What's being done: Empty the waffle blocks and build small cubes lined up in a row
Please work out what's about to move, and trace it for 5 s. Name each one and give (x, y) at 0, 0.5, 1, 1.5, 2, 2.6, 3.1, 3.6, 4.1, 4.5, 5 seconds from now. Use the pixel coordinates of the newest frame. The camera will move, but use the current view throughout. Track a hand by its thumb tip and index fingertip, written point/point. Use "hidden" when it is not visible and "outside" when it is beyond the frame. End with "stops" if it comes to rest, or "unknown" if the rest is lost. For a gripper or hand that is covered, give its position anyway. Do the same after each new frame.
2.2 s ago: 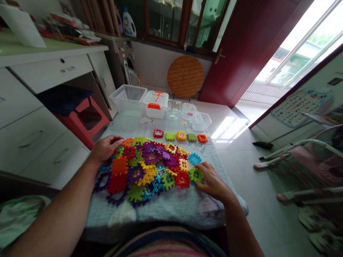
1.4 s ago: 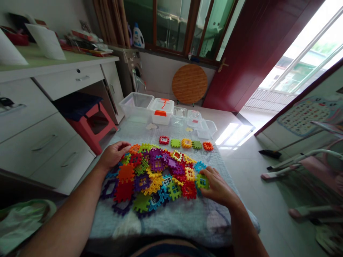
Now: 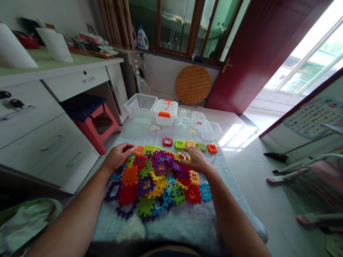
lime green window waffle block: (183, 156) (183, 158) (188, 157) (184, 146) (179, 143) stops
yellow window waffle block: (194, 176) (194, 176) (194, 176) (194, 176) (194, 176) (194, 176) (194, 175) (191, 173) (192, 164) hidden hidden
right hand: (182, 160)/(182, 152) (182, 162)/(180, 153) (186, 162)/(186, 154) (184, 150)/(181, 140) (180, 149)/(178, 139) (190, 147)/(189, 137) (188, 178)/(188, 169) (186, 174)/(184, 174) (187, 162)/(184, 159) (177, 173)/(176, 158) (185, 161)/(181, 157)

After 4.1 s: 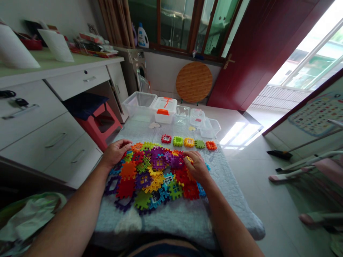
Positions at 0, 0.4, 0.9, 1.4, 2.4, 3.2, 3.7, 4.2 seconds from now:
solid purple waffle block: (176, 162) (177, 162) (179, 159) (183, 160) (181, 159) (159, 158) (162, 161) (164, 160)
left hand: (133, 145)/(132, 144) (133, 145)/(132, 145) (135, 146)/(138, 143) (133, 143)/(135, 142) (127, 140)/(129, 140) (157, 164)/(160, 150) (162, 169)/(167, 154) (164, 168)/(166, 157)
right hand: (184, 159)/(181, 156) (174, 169)/(173, 154) (182, 158)/(178, 154) (187, 155)/(185, 154) (179, 167)/(180, 153) (159, 170)/(158, 151) (183, 156)/(181, 152) (184, 156)/(182, 154)

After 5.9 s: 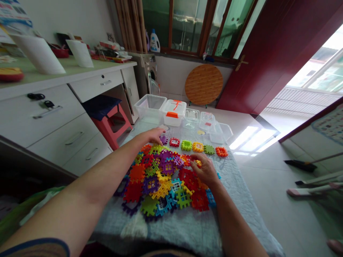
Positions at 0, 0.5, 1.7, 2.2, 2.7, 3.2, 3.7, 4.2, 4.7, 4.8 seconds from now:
purple window waffle block: (167, 167) (167, 167) (168, 166) (187, 159) (189, 166) (189, 165) stops
left hand: (161, 145)/(166, 134) (159, 153)/(163, 148) (145, 151)/(146, 150) stops
right hand: (191, 162)/(189, 159) (179, 170)/(178, 156) (173, 171)/(169, 169) (193, 155)/(189, 156) (197, 155)/(194, 155) (187, 170)/(189, 156) (187, 168)/(185, 153) (189, 169)/(188, 154) stops

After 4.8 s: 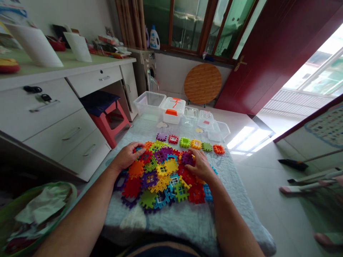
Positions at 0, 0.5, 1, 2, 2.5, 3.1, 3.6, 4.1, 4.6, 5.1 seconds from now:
purple window waffle block: (187, 158) (188, 159) (177, 162) (163, 134) stops
left hand: (146, 150)/(145, 147) (143, 144)/(141, 138) (173, 171)/(178, 153) (160, 141)/(164, 132) (159, 138)/(162, 134) (152, 137)/(154, 127) (153, 151)/(153, 147) (153, 149)/(152, 150) (161, 155)/(160, 149) (144, 150)/(143, 149)
right hand: (187, 166)/(187, 151) (188, 166)/(187, 150) (179, 170)/(178, 150) (183, 163)/(186, 144) (185, 162)/(187, 145) (193, 156)/(190, 151) (185, 164)/(181, 157) (185, 161)/(182, 159) (184, 163)/(181, 161) (175, 172)/(172, 165)

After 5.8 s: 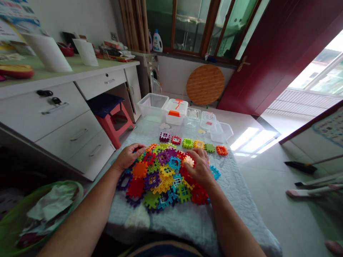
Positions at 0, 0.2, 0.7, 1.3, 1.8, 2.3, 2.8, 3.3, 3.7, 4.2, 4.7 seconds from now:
yellow window waffle block: (166, 171) (166, 171) (166, 171) (168, 175) (190, 154) (190, 160) (190, 162) (189, 160) (189, 161) (189, 161) (204, 149)
right hand: (186, 163)/(185, 154) (175, 179)/(166, 170) (172, 175)/(170, 177) (171, 184)/(166, 174) (194, 153)/(193, 149) (193, 159)/(191, 159) (190, 167)/(188, 156) (186, 163)/(188, 156) (186, 166)/(187, 155) (186, 166)/(187, 155) (203, 154)/(202, 141)

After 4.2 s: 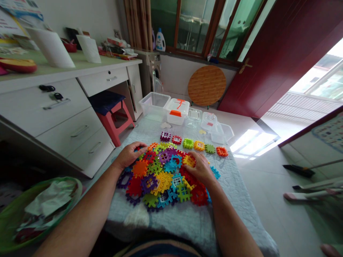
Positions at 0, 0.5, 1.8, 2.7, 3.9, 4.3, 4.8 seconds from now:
yellow window waffle block: (189, 161) (205, 149) (200, 145) stops
red window waffle block: hidden (189, 175) (189, 175) (189, 175) (191, 174) (191, 172) (197, 160)
right hand: (186, 165)/(187, 155) (203, 155)/(203, 141) (202, 157)/(201, 149) (195, 164)/(193, 159) (189, 183)/(187, 171) (191, 179)/(188, 165) (194, 163)/(196, 154)

